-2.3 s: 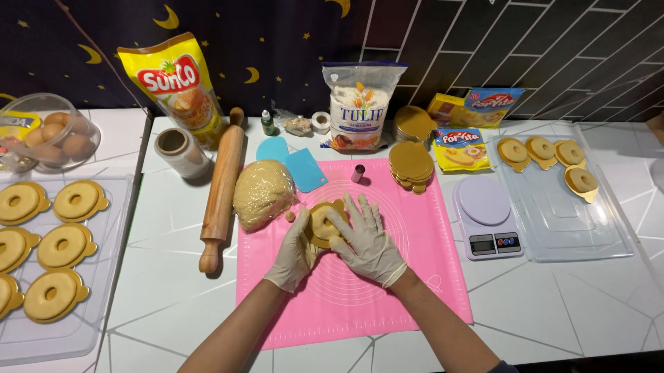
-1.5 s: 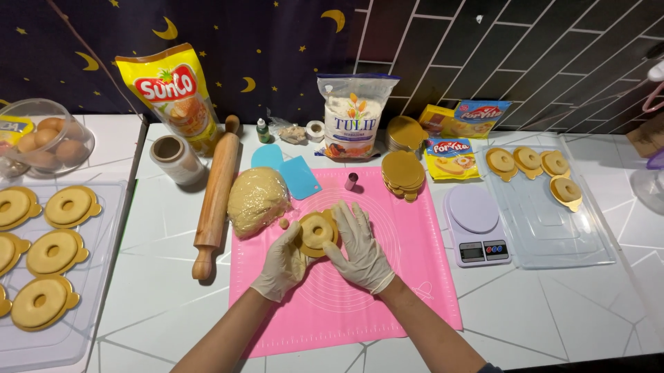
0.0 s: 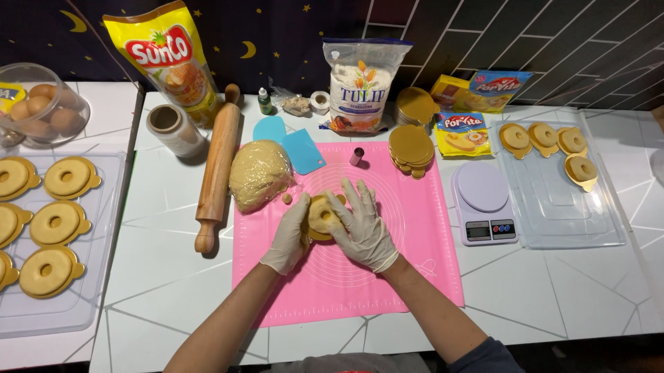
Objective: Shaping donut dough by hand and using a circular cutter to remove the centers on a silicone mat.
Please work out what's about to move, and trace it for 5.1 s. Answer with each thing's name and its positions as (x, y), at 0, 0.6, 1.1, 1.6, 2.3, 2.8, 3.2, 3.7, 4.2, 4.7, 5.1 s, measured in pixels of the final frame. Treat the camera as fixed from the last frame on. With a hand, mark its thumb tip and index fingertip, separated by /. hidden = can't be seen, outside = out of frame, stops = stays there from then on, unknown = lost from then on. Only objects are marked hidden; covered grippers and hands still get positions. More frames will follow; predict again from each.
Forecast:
dough ring on gold board: (325, 216) (327, 217) (325, 222) (371, 184) (556, 170) (557, 163) (549, 164) stops
small dough ball: (287, 198) (287, 198) (287, 198) (287, 198) (287, 198) (287, 198) (287, 198) (287, 198) (287, 196) (326, 195) (329, 204)
left hand: (313, 191)/(320, 195) (322, 193)/(326, 191) (334, 210)/(325, 197) (304, 194)/(318, 191) (311, 201)/(321, 199) (315, 200)/(313, 214) (314, 201)/(319, 208) (315, 216)/(324, 204) (272, 184)/(271, 171) (290, 206)/(286, 186) (297, 191)/(281, 186)
right hand: (328, 225)/(326, 193) (335, 221)/(328, 193) (342, 206)/(336, 201) (391, 184)/(386, 183) (563, 190)/(562, 185) (560, 192)/(558, 187) (575, 198)/(571, 195) (408, 208)/(401, 199) (283, 211)/(283, 190) (324, 202)/(324, 196) (327, 208)/(327, 202)

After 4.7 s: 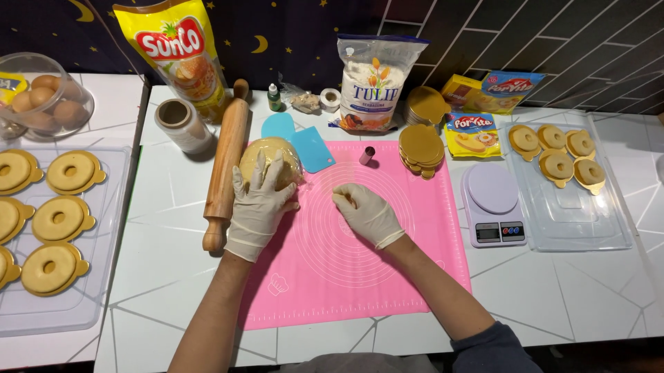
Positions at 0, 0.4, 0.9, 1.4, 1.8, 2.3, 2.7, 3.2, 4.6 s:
small dough ball: (336, 195) (338, 203) (339, 204) (338, 204) (338, 206) (326, 222) (331, 223) stops
angular blue dough scraper: (312, 149) (312, 149) (312, 149) (312, 149) (312, 149) (312, 149) (312, 149) (312, 149) (334, 135)
left hand: (298, 205)/(294, 184) (306, 190)/(289, 185) (291, 160)/(281, 159) (303, 181)/(300, 172) (282, 147)/(276, 147) (270, 143)/(246, 124) (256, 163)/(225, 143) (252, 165)/(239, 167) (340, 134)/(334, 126)
right hand: (333, 201)/(333, 195) (336, 207)/(336, 201) (337, 207)/(336, 202) (338, 209)/(337, 202) (337, 209)/(336, 202) (325, 224)/(324, 218) (334, 212)/(328, 203) (339, 208)/(334, 200) (344, 205)/(340, 195)

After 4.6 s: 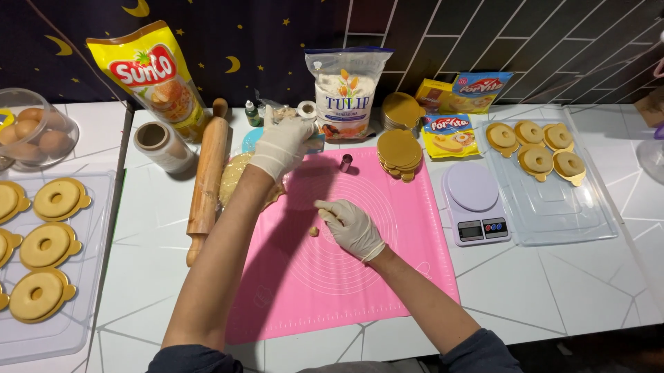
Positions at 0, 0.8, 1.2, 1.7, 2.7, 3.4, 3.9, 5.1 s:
angular blue dough scraper: (310, 145) (327, 199) (327, 193) (323, 194) (307, 203) stops
wooden rolling pin: (209, 179) (209, 179) (209, 179) (207, 178) (193, 181) stops
left hand: (317, 144)/(311, 136) (254, 207)/(226, 199) (228, 204)/(218, 219) (223, 219)/(181, 201) (247, 225)/(218, 218) (251, 221)/(231, 218) (256, 223)/(235, 221) (234, 230)/(230, 206)
right hand: (323, 212)/(318, 203) (338, 207)/(343, 206) (341, 202)/(348, 180) (328, 204)/(333, 192) (217, 175)/(248, 153) (237, 185)/(241, 136) (251, 179)/(249, 152) (237, 225)/(222, 165)

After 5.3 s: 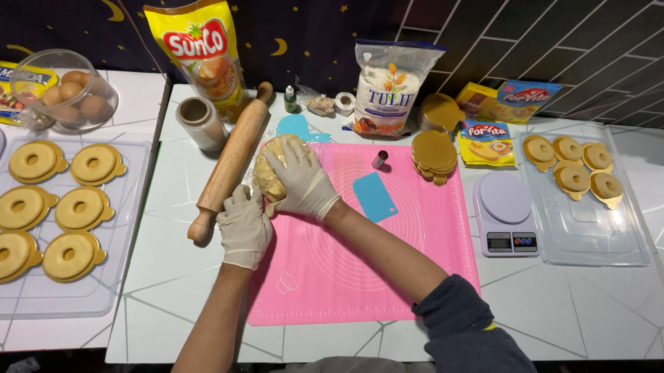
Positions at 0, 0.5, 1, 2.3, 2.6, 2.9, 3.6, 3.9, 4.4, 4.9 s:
plastic-covered dough lump: (278, 170) (278, 156) (277, 156) (302, 133) (332, 99) (368, 100) (371, 146) (340, 148) (330, 134) (311, 156)
left hand: (273, 206)/(260, 190) (292, 209)/(278, 192) (280, 188)/(259, 182) (264, 193)/(255, 210) (262, 195)/(254, 211) (266, 178)/(255, 190) (279, 256)/(252, 283) (259, 256)/(248, 285) (235, 250)/(238, 253) (271, 178)/(257, 163)
right hand: (267, 214)/(261, 148) (269, 174)/(268, 144) (266, 172)/(270, 148) (305, 121)/(313, 115) (349, 81)/(354, 84) (395, 77)/(394, 76) (408, 127)/(389, 121) (361, 129)/(354, 126) (345, 115)/(346, 110) (278, 180)/(291, 137)

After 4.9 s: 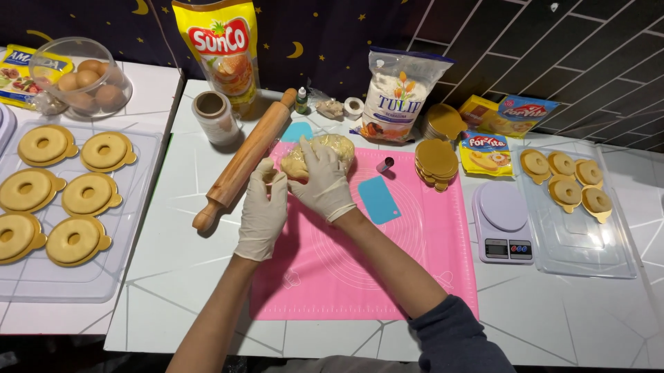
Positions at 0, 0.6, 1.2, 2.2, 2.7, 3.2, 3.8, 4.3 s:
left hand: (284, 174)/(270, 160) (318, 175)/(317, 144) (288, 150)/(277, 125) (277, 151)/(280, 156) (263, 149)/(258, 149) (327, 176)/(323, 163) (345, 125)/(333, 142) (264, 169)/(233, 141)
right hand: (288, 178)/(303, 137) (333, 177)/(332, 149) (367, 193)/(369, 181) (377, 132)/(363, 143) (394, 146)/(384, 149) (367, 214)/(363, 207) (366, 217)/(362, 210) (354, 212)/(348, 201)

